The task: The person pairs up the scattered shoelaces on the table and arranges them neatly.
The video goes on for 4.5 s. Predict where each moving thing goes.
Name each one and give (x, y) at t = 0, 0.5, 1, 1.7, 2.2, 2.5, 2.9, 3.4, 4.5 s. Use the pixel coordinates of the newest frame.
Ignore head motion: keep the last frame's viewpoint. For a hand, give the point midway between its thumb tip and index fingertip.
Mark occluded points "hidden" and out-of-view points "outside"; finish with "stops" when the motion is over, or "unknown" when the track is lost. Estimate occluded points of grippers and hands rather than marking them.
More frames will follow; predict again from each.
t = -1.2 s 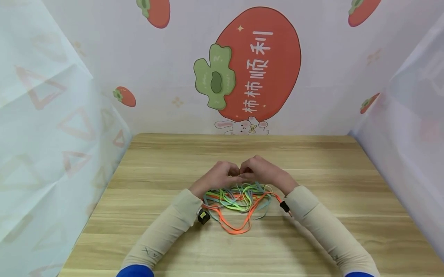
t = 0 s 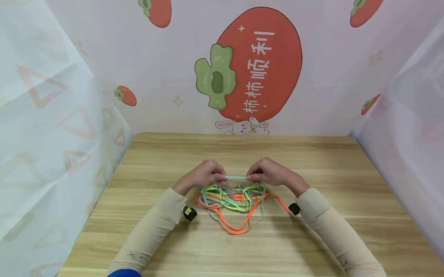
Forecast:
left hand: (222, 181) (216, 181) (207, 182) (198, 182) (193, 183) (189, 184) (184, 185) (178, 186) (165, 188)
right hand: (244, 181) (249, 181) (254, 181) (264, 180) (269, 180) (272, 179) (275, 179) (281, 179) (295, 178)

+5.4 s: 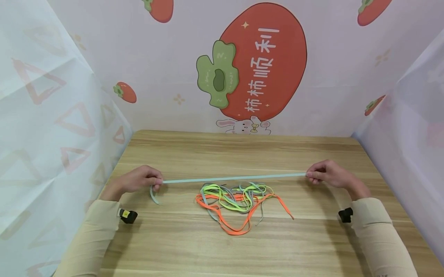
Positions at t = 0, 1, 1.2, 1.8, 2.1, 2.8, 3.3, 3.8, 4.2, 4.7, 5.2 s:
light blue shoelace: (234, 178) (236, 176) (236, 177) (238, 167) (238, 163) stops
left hand: (157, 186) (143, 182) (142, 181) (149, 167) (153, 163) (161, 161) (162, 162) (160, 162) (155, 162) (175, 162) (205, 172)
right hand: (306, 177) (323, 178) (323, 178) (319, 172) (317, 168) (312, 165) (311, 166) (316, 167) (316, 166) (284, 168) (250, 178)

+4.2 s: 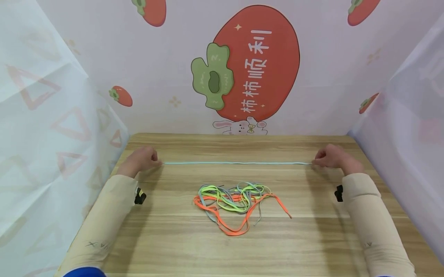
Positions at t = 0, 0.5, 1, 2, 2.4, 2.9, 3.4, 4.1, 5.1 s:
light blue shoelace: (234, 190) (234, 190) (234, 190) (234, 188) (236, 181) (236, 180) (233, 182) (231, 180) (227, 180)
left hand: (152, 165) (173, 165) (202, 173) (234, 183) (231, 182) (223, 185) (213, 185) (199, 186) (177, 187)
right hand: (312, 164) (281, 168) (247, 178) (231, 183) (235, 181) (241, 182) (247, 183) (254, 181) (268, 179)

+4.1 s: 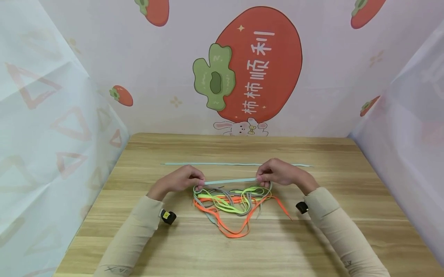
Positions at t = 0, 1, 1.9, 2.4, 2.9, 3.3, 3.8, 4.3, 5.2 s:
light blue shoelace: (231, 181) (227, 181) (223, 179) (221, 179) (221, 178) (222, 178) (223, 179) (225, 179) (230, 173)
left hand: (199, 187) (178, 188) (157, 188) (145, 185) (139, 184) (137, 183) (135, 182) (134, 181) (137, 175)
right hand: (255, 183) (269, 181) (282, 179) (288, 178) (293, 179) (297, 180) (304, 181) (311, 179) (318, 174)

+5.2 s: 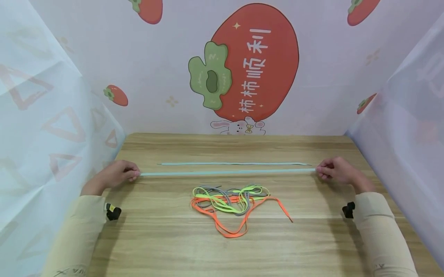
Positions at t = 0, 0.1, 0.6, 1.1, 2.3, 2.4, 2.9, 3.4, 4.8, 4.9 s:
left hand: (133, 177) (134, 175) (141, 169) (145, 170) (147, 169) (144, 169) (157, 170) (191, 187) (224, 197) (224, 197)
right hand: (316, 173) (316, 172) (313, 169) (310, 170) (310, 169) (312, 169) (301, 166) (274, 176) (223, 199) (223, 199)

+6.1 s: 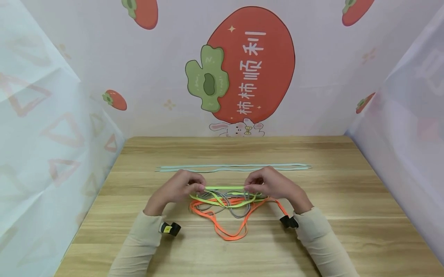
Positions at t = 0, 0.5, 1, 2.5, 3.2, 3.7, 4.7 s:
left hand: (201, 191) (193, 189) (183, 187) (163, 190) (158, 191) (155, 191) (138, 188)
right hand: (243, 191) (250, 188) (256, 186) (283, 188) (294, 186) (298, 184) (308, 179)

